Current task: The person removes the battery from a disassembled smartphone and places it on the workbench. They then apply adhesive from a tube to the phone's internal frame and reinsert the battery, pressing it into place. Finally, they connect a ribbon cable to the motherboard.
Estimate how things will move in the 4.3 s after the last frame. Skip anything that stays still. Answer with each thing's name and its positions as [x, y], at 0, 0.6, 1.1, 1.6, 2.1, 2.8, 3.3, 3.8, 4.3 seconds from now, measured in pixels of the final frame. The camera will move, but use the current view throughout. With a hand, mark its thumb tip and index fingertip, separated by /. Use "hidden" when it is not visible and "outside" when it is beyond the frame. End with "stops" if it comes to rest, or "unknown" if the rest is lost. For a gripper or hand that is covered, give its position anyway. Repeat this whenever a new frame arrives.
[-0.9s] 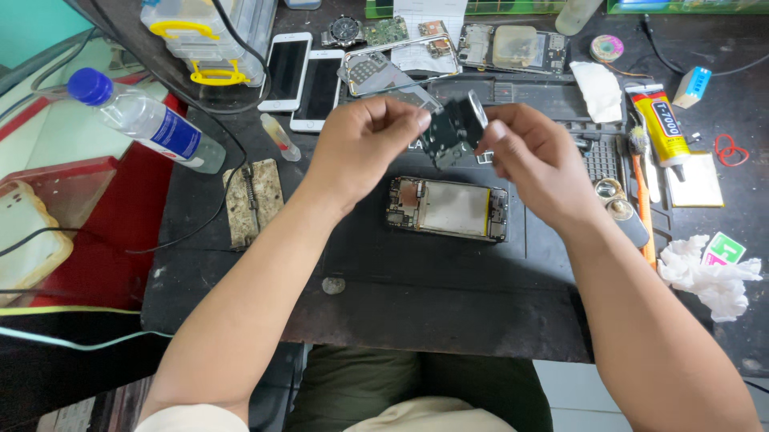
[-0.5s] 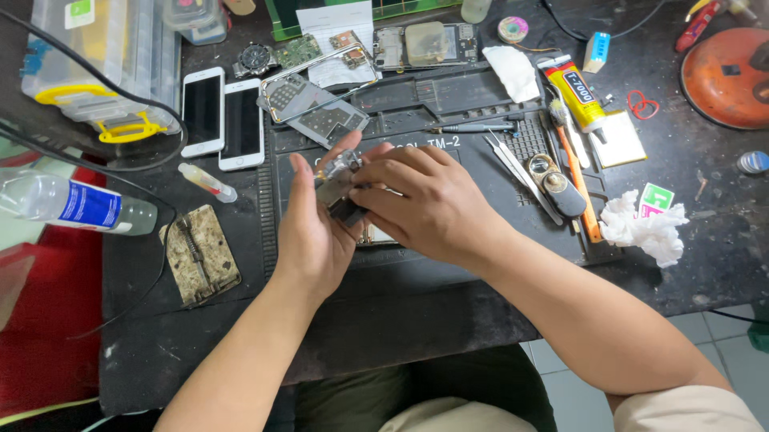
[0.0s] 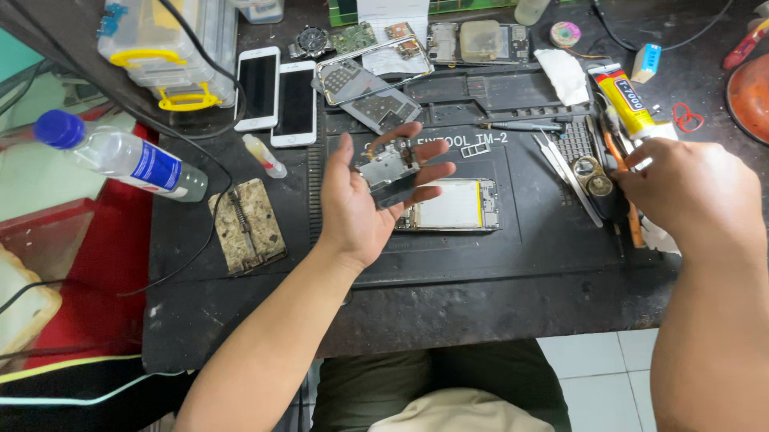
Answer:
black and silver phone cover plate: [389, 172] [409, 187] [400, 189] [388, 169] [388, 158] [482, 149] [428, 185] [344, 149] [408, 156]
orange toothbrush: [624, 180] [429, 203] [426, 206] [419, 232] [603, 190] stops
left hand: [344, 134]/[418, 131] [371, 144]/[438, 142] [354, 143]/[431, 137] [340, 133]/[413, 125] [366, 145]/[384, 103] [378, 137]/[392, 152] [410, 172]/[416, 149] [319, 143]/[332, 136] [385, 148]/[391, 139]
right hand: [635, 176]/[627, 173] [455, 236]/[433, 214] [462, 231]/[442, 208] [458, 250]/[438, 236] [606, 169]/[607, 143] [480, 114]/[472, 108] [435, 172]/[428, 155] [540, 92]/[544, 88] [438, 165]/[436, 136]

